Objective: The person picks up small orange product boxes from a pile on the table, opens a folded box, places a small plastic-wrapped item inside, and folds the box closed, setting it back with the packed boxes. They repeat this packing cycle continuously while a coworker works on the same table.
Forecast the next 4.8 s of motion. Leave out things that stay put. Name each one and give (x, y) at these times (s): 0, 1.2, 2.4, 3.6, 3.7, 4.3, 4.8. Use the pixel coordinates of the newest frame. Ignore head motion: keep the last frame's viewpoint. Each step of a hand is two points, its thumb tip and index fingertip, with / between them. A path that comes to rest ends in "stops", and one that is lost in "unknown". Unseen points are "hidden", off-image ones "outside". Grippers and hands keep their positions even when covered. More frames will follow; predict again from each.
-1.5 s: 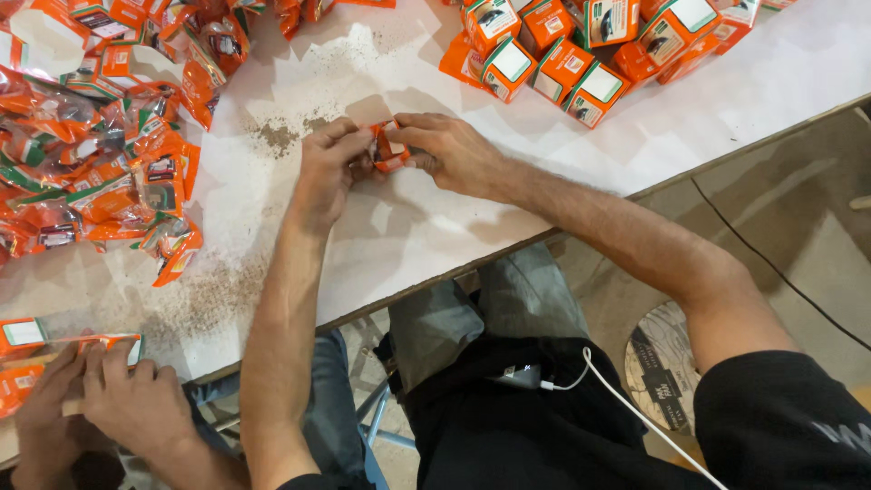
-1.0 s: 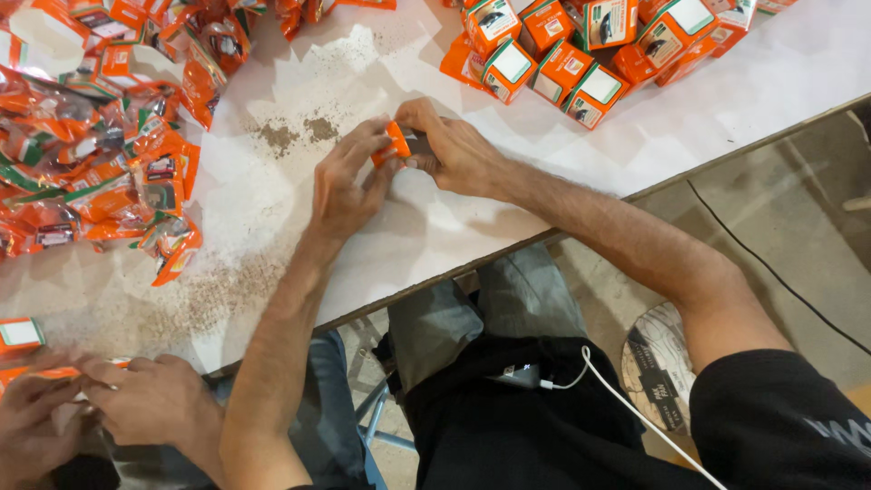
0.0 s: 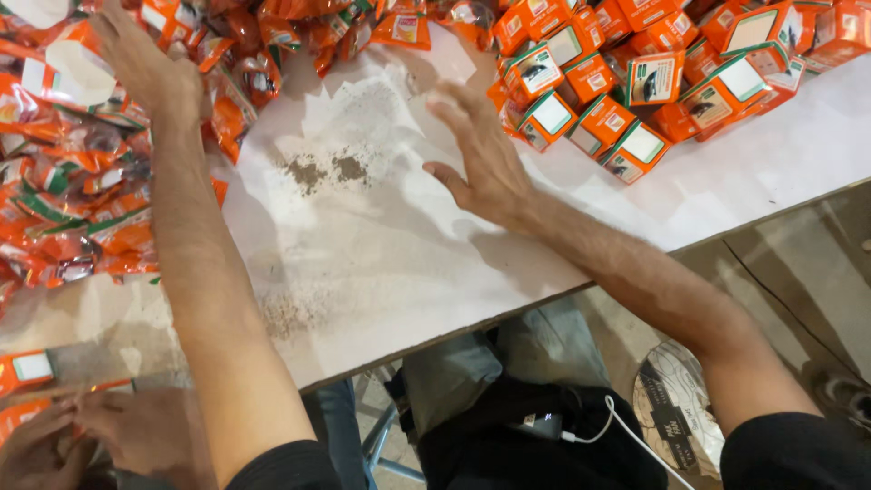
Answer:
orange and green plastic packet: hidden (341, 158) (410, 166) hidden hidden hidden hidden
left hand: (175, 35)/outside (364, 171)/(341, 150) (422, 160)/(412, 142) (416, 167)/(415, 142) (423, 184)/(419, 155) (425, 196)/(425, 180) (203, 42)/outside
right hand: (429, 167)/(437, 101) (430, 202)/(424, 145) (428, 206)/(421, 140) (432, 196)/(434, 155) (434, 194)/(441, 152) (436, 195)/(424, 140) (434, 157)/(443, 89)

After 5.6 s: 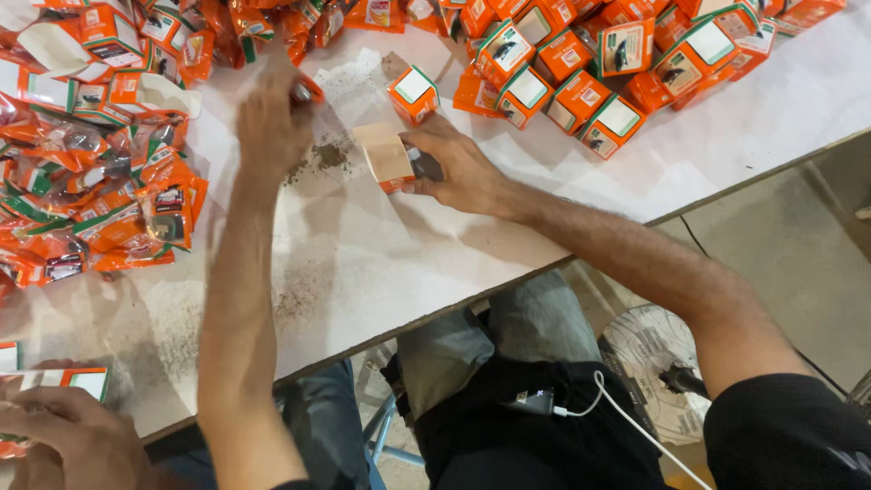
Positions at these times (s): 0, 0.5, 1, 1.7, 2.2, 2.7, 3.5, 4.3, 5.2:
small orange carton: hidden hidden hidden hidden hidden hidden (401, 146) (392, 145) (407, 177)
orange and green plastic packet: (305, 90) (390, 161) (385, 158) hidden hidden hidden hidden hidden hidden
orange and green plastic packet: hidden hidden hidden hidden hidden hidden hidden (312, 126) (397, 167)
left hand: (304, 102)/(298, 74) (391, 182)/(391, 153) (385, 155)/(386, 148) (387, 169)/(386, 141) (398, 179)/(392, 168) (400, 199)/(394, 167) (363, 129)/(342, 87) (326, 124)/(306, 117) (397, 187)/(385, 150)
right hand: (404, 193)/(400, 137) (407, 194)/(394, 142) (406, 187)/(396, 139) (401, 186)/(401, 150) (402, 189)/(410, 145) (410, 181)/(395, 131) (411, 143)/(391, 123) (406, 180)/(400, 139) (424, 198)/(401, 146)

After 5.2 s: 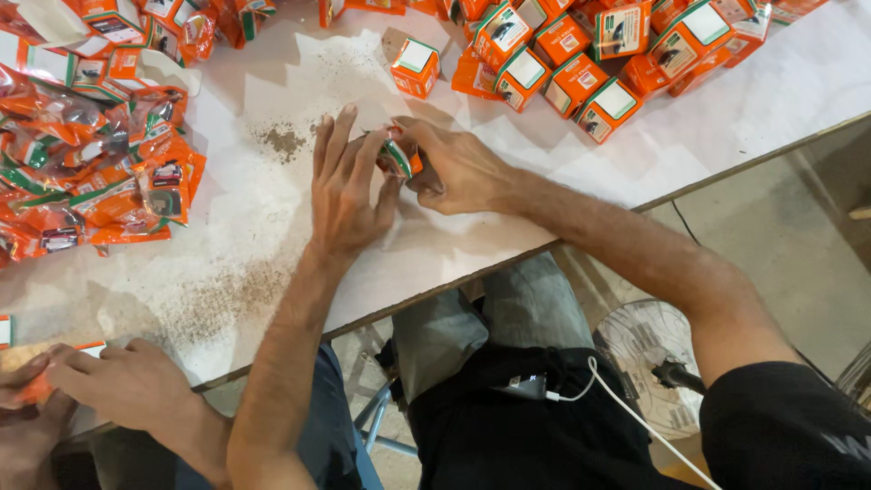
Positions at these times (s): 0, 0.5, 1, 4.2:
left hand: (395, 173)/(384, 134) (389, 143)/(365, 120) (368, 143)/(379, 140) unknown
right hand: (422, 185)/(400, 132) (412, 183)/(402, 113) (414, 181)/(389, 142) (424, 238)/(396, 185)

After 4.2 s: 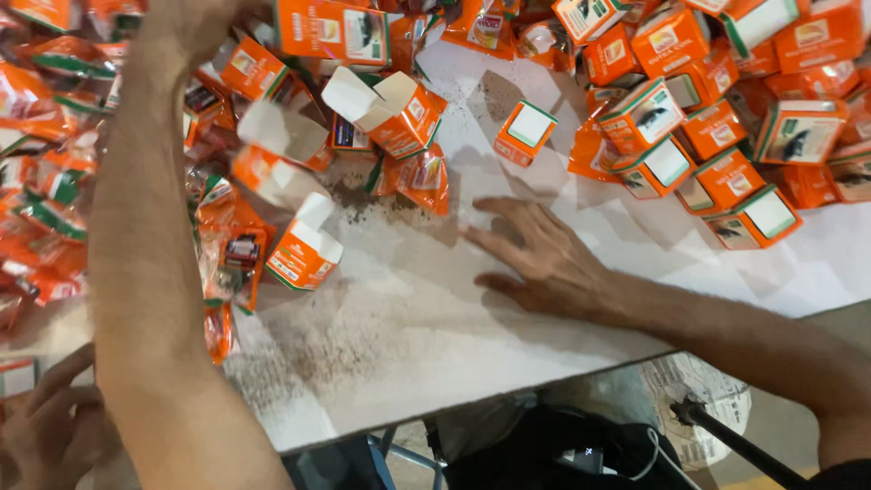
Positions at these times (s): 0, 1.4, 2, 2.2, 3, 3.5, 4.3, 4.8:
small orange carton: hidden (492, 185) (492, 184) (491, 186) (466, 179) (478, 181) (474, 194) (482, 196)
small orange carton: hidden (346, 111) (346, 111) (346, 111) (346, 111) (346, 111) (344, 105) (362, 137)
right hand: (484, 286)/(465, 232) (486, 223)/(485, 167) (479, 222)/(481, 166) (481, 221)/(483, 166) (497, 201)/(479, 158) (488, 201)/(500, 155) (491, 217)/(481, 165) (474, 219)/(450, 184)

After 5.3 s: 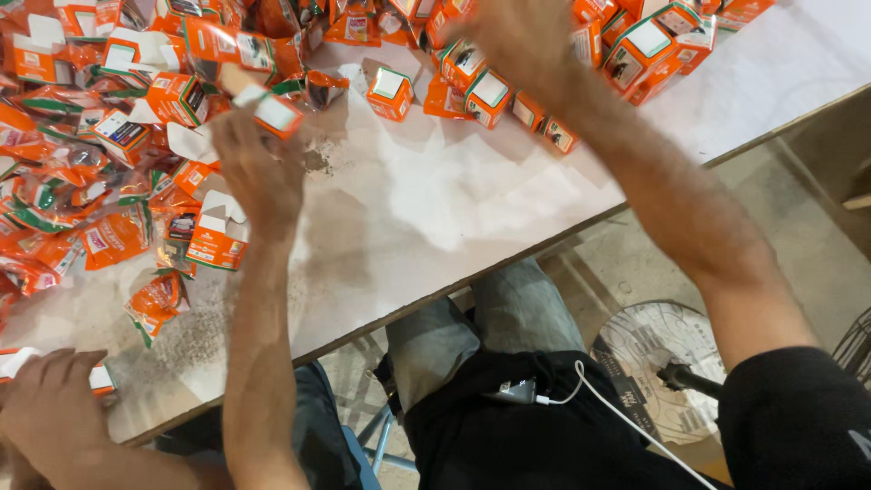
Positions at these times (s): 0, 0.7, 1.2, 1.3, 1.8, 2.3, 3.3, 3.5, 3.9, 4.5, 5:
small orange carton: (268, 109) (391, 147) (385, 160) (385, 164) (396, 163) (385, 165) (388, 169) (390, 171) (401, 116) hidden hidden
small orange carton: hidden (252, 87) (272, 127) (272, 127) (272, 127) (272, 127) (272, 127) (272, 127) (270, 119) (387, 162) (395, 167)
small orange carton with white label: (389, 93) (389, 93) (389, 93) (389, 93) (389, 93) (389, 93) (389, 93) (389, 93) (389, 93) (369, 107) (370, 109)
orange and green plastic packet: (321, 88) (331, 117) (308, 139) (318, 138) (383, 152) (386, 152) hidden hidden hidden hidden hidden
orange and green plastic packet: hidden hidden (278, 57) (278, 57) (278, 57) (278, 57) (278, 57) (278, 57) (278, 57) (293, 59) (286, 130)
left hand: (310, 138)/(275, 110) (338, 124)/(329, 93) (338, 146)/(317, 136) (344, 158)/(315, 146) (387, 163)/(379, 145) (379, 148)/(353, 135) (389, 180)/(384, 164) (391, 174)/(383, 167) (348, 159)/(316, 128) (288, 83)/(284, 24) (304, 142)/(283, 124)

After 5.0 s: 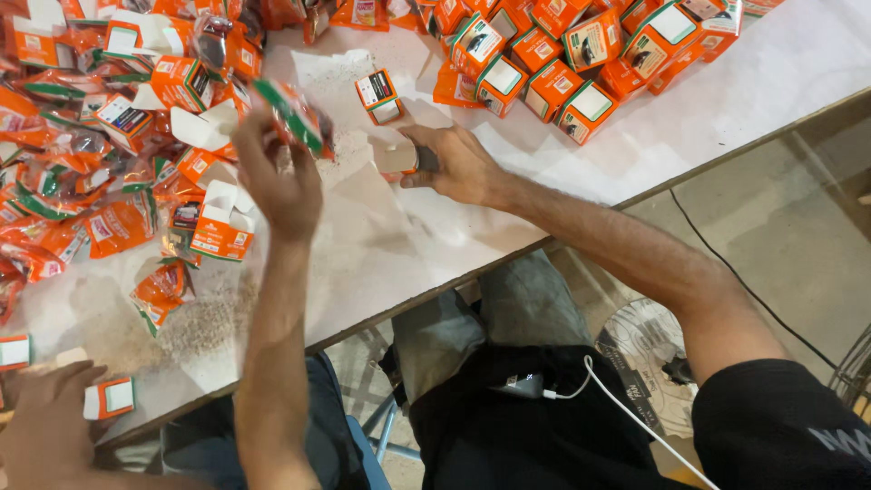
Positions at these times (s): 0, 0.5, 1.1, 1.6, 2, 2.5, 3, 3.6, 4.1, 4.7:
small orange carton: (208, 128) (208, 128) (208, 128) (208, 128) (208, 128) (208, 128) (212, 125) (380, 162) (384, 176) (370, 167)
orange and green plastic packet: (293, 117) (394, 157) (393, 153) (381, 158) hidden hidden hidden hidden hidden hidden
orange and green plastic packet: hidden hidden hidden hidden hidden hidden hidden hidden (268, 110) (381, 163)
left hand: (310, 130)/(289, 111) (403, 174)/(385, 148) (390, 144)/(390, 122) (363, 153)/(382, 141) (385, 166)/(385, 134) (395, 171)/(390, 165) (284, 156)/(255, 126) (247, 41)/(219, 21) (293, 129)/(252, 118) (399, 190)/(374, 156)
right hand: (403, 187)/(392, 135) (405, 188)/(392, 135) (409, 181)/(405, 120) (422, 179)/(393, 141) (414, 175)/(406, 137) (414, 178)/(409, 141) (428, 99)/(437, 54) (397, 185)/(388, 140) (392, 163)/(393, 149) (404, 172)/(390, 117)

